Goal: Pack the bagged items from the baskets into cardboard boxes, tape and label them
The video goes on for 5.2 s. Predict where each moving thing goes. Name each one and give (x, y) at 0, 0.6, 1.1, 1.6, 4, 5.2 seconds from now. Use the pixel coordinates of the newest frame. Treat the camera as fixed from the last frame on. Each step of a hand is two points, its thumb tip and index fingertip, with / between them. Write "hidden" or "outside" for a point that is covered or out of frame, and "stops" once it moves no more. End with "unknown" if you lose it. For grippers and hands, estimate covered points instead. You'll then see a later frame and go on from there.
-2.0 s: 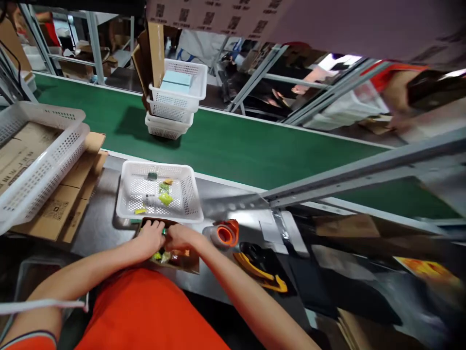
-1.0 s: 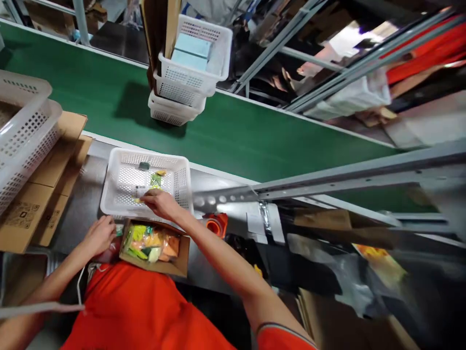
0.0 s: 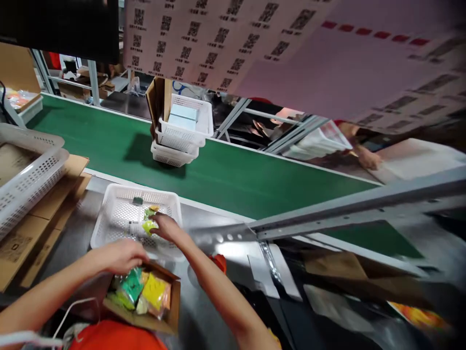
small cardboard box: (143, 296) (144, 294) (144, 294) (139, 282) (140, 276) (133, 277)
bagged lime-green item: (150, 224) (150, 229) (170, 220) (131, 272) (138, 269) hidden
small bagged dark green item: (138, 201) (133, 206) (146, 269) hidden hidden hidden
left hand: (139, 260)/(146, 264) (137, 209)/(140, 210) (146, 259)/(145, 257) (116, 266)/(118, 247) (125, 287)/(121, 288) (135, 286)/(146, 277)
right hand: (153, 235)/(149, 224) (154, 228)/(148, 218) (172, 223)/(173, 215) (133, 297)/(134, 270) (149, 294)/(149, 291) (152, 294)/(157, 268)

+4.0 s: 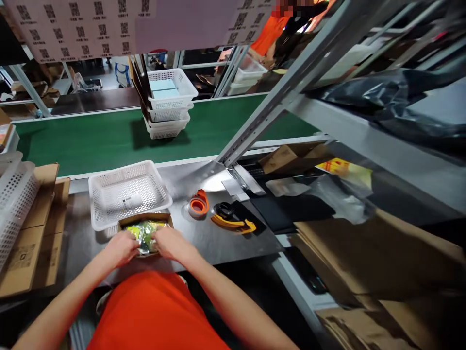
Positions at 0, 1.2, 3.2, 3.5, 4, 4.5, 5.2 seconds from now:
small cardboard box: (146, 235) (142, 241) (153, 257) (148, 260) (136, 257) (133, 261) (135, 263)
orange tape dispenser: (199, 204) (199, 204) (194, 231) (149, 251) (151, 254) (149, 260) (127, 260)
left hand: (136, 246)/(134, 250) (145, 245)/(152, 234) (147, 277)/(149, 240) (147, 276)/(146, 237) (132, 254)/(138, 254) (134, 250)/(139, 257) (107, 252)/(113, 256)
right hand: (155, 241)/(155, 240) (160, 243)/(156, 223) (198, 230)/(199, 221) (168, 258)/(153, 248) (172, 254)/(153, 251) (174, 261)/(150, 254) (150, 261)/(133, 252)

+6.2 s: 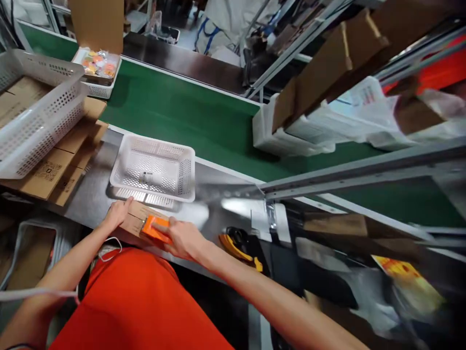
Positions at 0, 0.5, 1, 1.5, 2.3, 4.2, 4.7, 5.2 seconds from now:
small cardboard box: (142, 223) (152, 223) (155, 221) (156, 221) (153, 221) (160, 231) (158, 235) (156, 238)
orange tape dispenser: (157, 228) (205, 252) (218, 259) (196, 246) (211, 263) (165, 251) (165, 249) (159, 246)
left hand: (131, 196)/(128, 210) (140, 203)/(131, 198) (148, 241)/(158, 208) (150, 237)/(158, 210) (136, 235)/(148, 204) (156, 213)/(153, 211) unknown
right hand: (163, 239)/(153, 224) (218, 266)/(200, 247) (227, 272)/(209, 251) (205, 256)/(191, 242) (209, 265)/(209, 244) (161, 261)/(167, 241) (161, 261)/(168, 244) (154, 256)/(162, 239)

